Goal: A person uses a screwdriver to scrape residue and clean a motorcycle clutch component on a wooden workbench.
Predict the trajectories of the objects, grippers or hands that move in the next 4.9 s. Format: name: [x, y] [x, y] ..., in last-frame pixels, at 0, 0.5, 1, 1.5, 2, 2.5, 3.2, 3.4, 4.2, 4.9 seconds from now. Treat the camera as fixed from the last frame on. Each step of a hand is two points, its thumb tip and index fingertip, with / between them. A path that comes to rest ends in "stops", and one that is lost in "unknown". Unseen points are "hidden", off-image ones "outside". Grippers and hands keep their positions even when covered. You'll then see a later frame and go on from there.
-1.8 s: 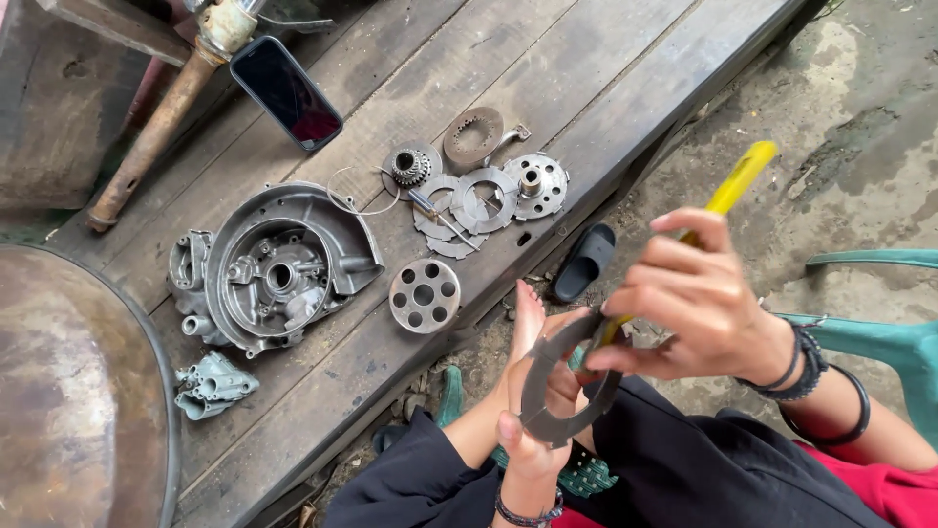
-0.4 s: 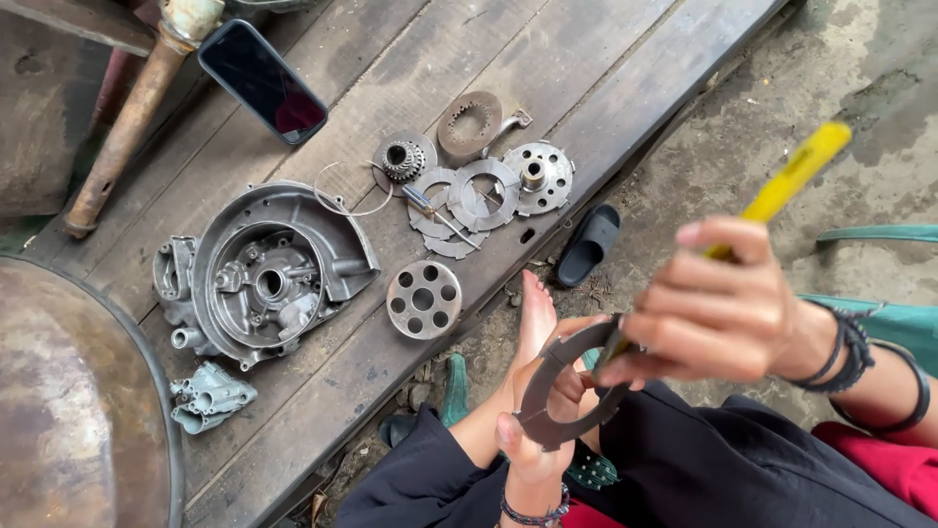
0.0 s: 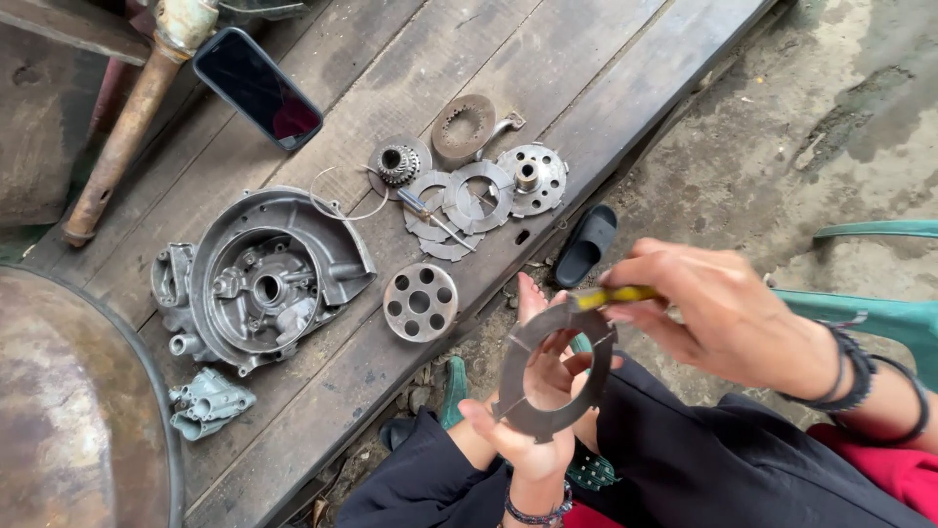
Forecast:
yellow-handled brush: [645, 293] [611, 351] [619, 315] [612, 361] [604, 329] [613, 377] [633, 371] [625, 321] [671, 336] [644, 371]
dark ring-shaped clutch friction plate: [554, 370] [570, 365] [579, 362] [559, 359] [564, 359] [559, 355] [577, 363] [575, 364] [614, 383] [583, 366]
left hand: [463, 401]/[527, 288] [533, 409]/[549, 278] [570, 443]/[549, 291] [547, 442]/[520, 292] [557, 438]/[530, 292] [557, 433]/[518, 296] [577, 440]/[538, 293] [569, 436]/[579, 367] [618, 454]/[576, 306] [578, 419]/[551, 295]
right hand: [616, 312]/[615, 285] [578, 359]/[582, 344] [588, 314]/[595, 303] [576, 367]/[572, 354] [568, 333]/[581, 320] [579, 383]/[583, 367] [591, 369]/[591, 352] [578, 323]/[594, 312] [627, 336]/[634, 320] [598, 366]/[603, 348]

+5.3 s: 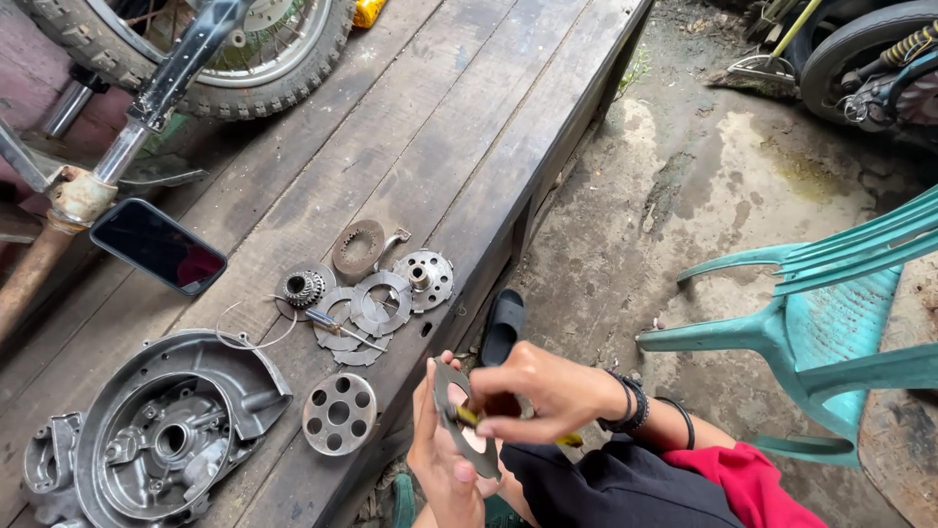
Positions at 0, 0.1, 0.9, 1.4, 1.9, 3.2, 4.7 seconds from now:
yellow-handled brush: [516, 427] [509, 409] [505, 389] [513, 419] [505, 417] [524, 384] [519, 377]
dark ring-shaped clutch friction plate: [465, 419] [465, 417] [469, 419] [463, 414] [460, 419] [487, 407] [488, 416]
left hand: [461, 464]/[433, 369] [461, 462]/[434, 368] [461, 467]/[446, 366] [460, 461]/[430, 366] [450, 475]/[428, 370] [497, 461]/[465, 360] [510, 477]/[457, 374]
right hand: [476, 430]/[485, 416] [472, 415]/[480, 403] [469, 392]/[471, 376] [476, 422]/[479, 416] [472, 421]/[485, 410] [494, 390]/[508, 382] [486, 381]/[499, 378]

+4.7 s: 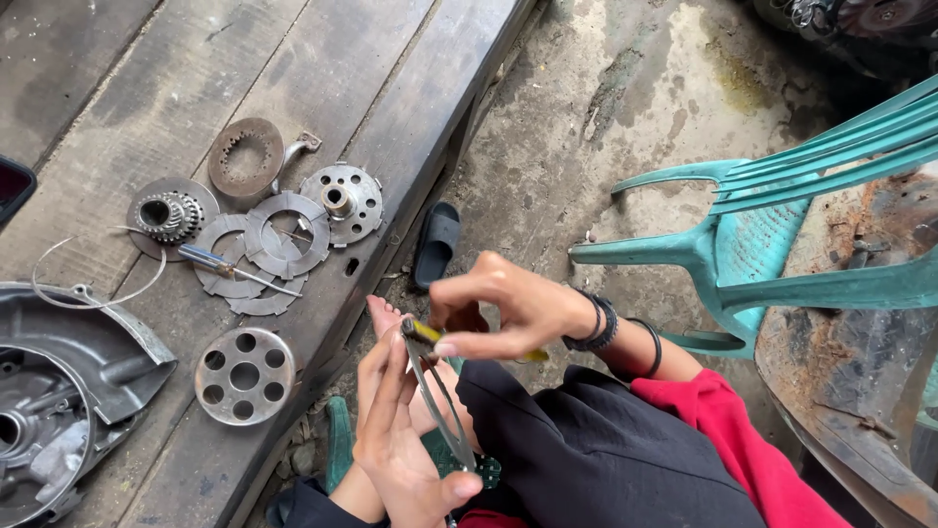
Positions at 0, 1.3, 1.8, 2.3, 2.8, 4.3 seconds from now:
yellow-handled brush: [476, 342] [481, 402] [510, 337] [514, 347] [521, 327] [459, 298]
dark ring-shaped clutch friction plate: [440, 399] [416, 372] [462, 357] [471, 345] [475, 356] [377, 339]
left hand: [475, 485]/[395, 341] [408, 440]/[382, 316] [469, 405]/[431, 304] [475, 386]/[429, 284] [481, 409]/[440, 299] [296, 382]/[333, 317]
right hand: [436, 353]/[450, 342] [452, 426]/[455, 403] [485, 347]/[480, 332] [491, 362]/[489, 344] [498, 333]/[496, 330] [417, 331]/[450, 307]

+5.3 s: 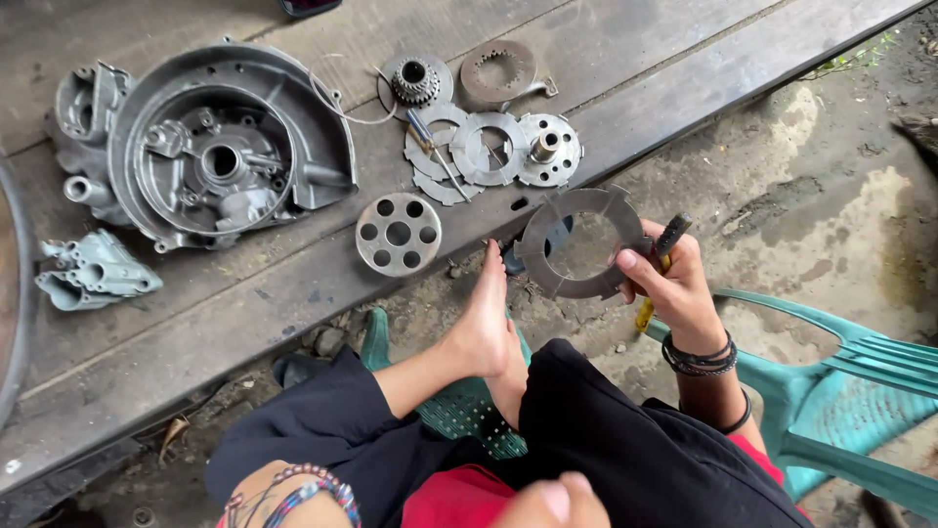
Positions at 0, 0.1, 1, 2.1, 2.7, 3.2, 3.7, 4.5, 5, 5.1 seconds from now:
yellow-handled brush: [660, 273] [664, 272] [666, 270] [670, 269] [601, 254] [499, 189] [511, 185] [508, 191] [514, 222] [512, 224]
dark ring-shaped clutch friction plate: [583, 243] [587, 242] [587, 241] [590, 238] [511, 243] [387, 225] [393, 224] [409, 221] [406, 214] [406, 214]
left hand: [503, 293]/[494, 291] [485, 233]/[496, 257] [478, 238]/[490, 259] [478, 232]/[490, 255] [453, 256]/[446, 215] [363, 230]/[373, 228] [376, 223]/[369, 221] [387, 216]/[380, 216] [342, 150]/[334, 143] [326, 104]/[318, 105]
right hand: [616, 248]/[616, 265] [619, 248]/[618, 266] [627, 249]/[623, 263] [631, 245]/[625, 256] [555, 237]/[555, 250] [443, 186]/[448, 175] [476, 195]/[437, 194] [477, 197]/[430, 197] [460, 234]/[451, 230] [460, 233]/[453, 230]

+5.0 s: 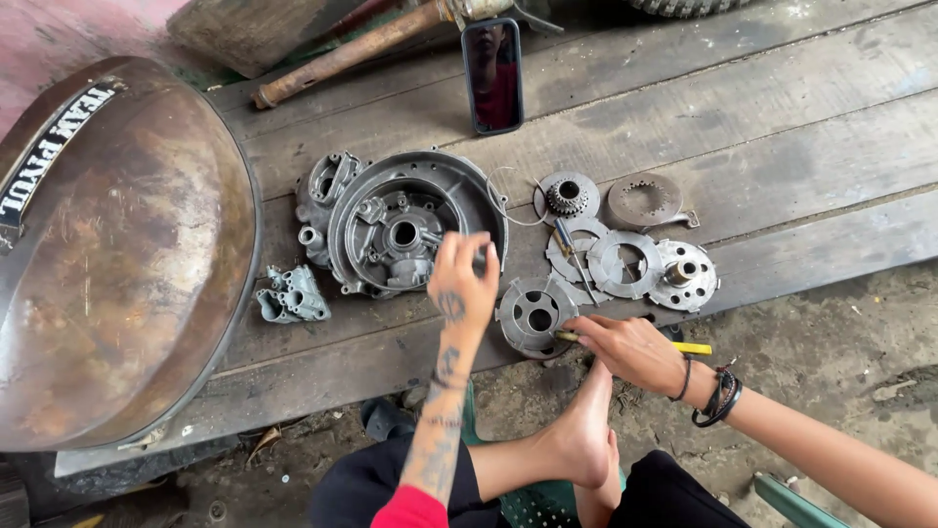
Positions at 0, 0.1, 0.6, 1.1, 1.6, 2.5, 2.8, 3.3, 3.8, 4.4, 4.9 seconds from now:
yellow-handled brush: [635, 342] [633, 343] [642, 338] [663, 328] [659, 327] [634, 235] [628, 237] [636, 295] [635, 308] [615, 305] [622, 306]
thin wire snap ring: [517, 194] [517, 196] [506, 195] [565, 313] [567, 317] [562, 221] [553, 217] stops
left hand: [493, 249]/[488, 242] [489, 211]/[482, 210] [474, 210]/[478, 219] [521, 330]/[526, 341] [524, 341]/[526, 332] [525, 335]/[516, 319] [560, 355]/[500, 297] [566, 354]/[506, 296] [568, 358]/[505, 306] [569, 360]/[506, 307] [569, 359]/[513, 310]
right hand: [581, 341]/[572, 335] [581, 341]/[573, 336] [594, 329]/[577, 319] [617, 311]/[609, 297] [612, 307]/[602, 313] [591, 214]/[595, 217] [580, 211]/[587, 212] [587, 286]/[586, 273] [575, 310]/[578, 304] [561, 302]/[563, 297] [569, 302]/[570, 297]

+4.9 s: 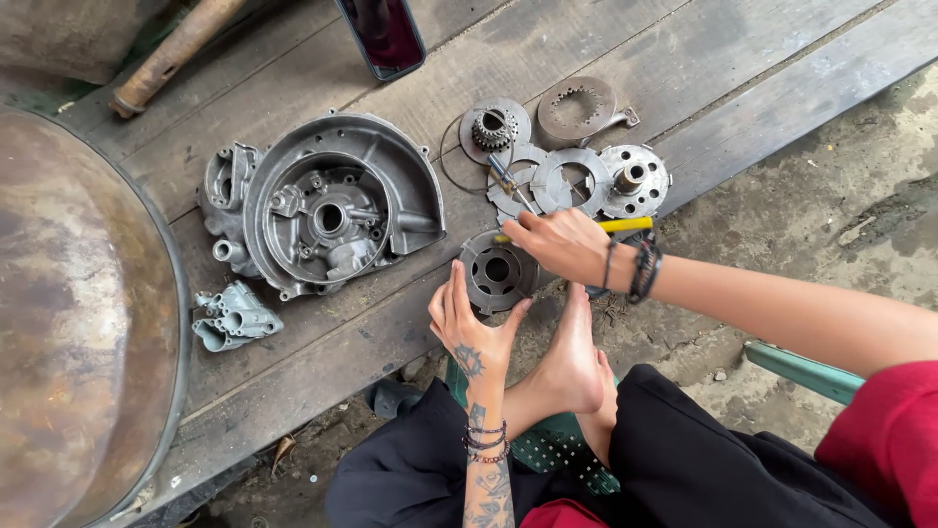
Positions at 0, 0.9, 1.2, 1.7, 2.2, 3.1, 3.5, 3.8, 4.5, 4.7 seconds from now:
yellow-handled brush: [573, 230] [583, 261] [572, 225] [579, 239] [593, 247] [570, 227] [602, 244] [575, 232] [580, 251] [591, 263]
right hand: [519, 242]/[519, 236] [537, 268]/[527, 265] [519, 235]/[517, 226] [524, 248]/[525, 242] [539, 255]/[533, 250] [514, 234]/[522, 230] [544, 252]/[551, 248] [518, 240]/[520, 235] [526, 259]/[520, 252] [535, 271]/[534, 266]

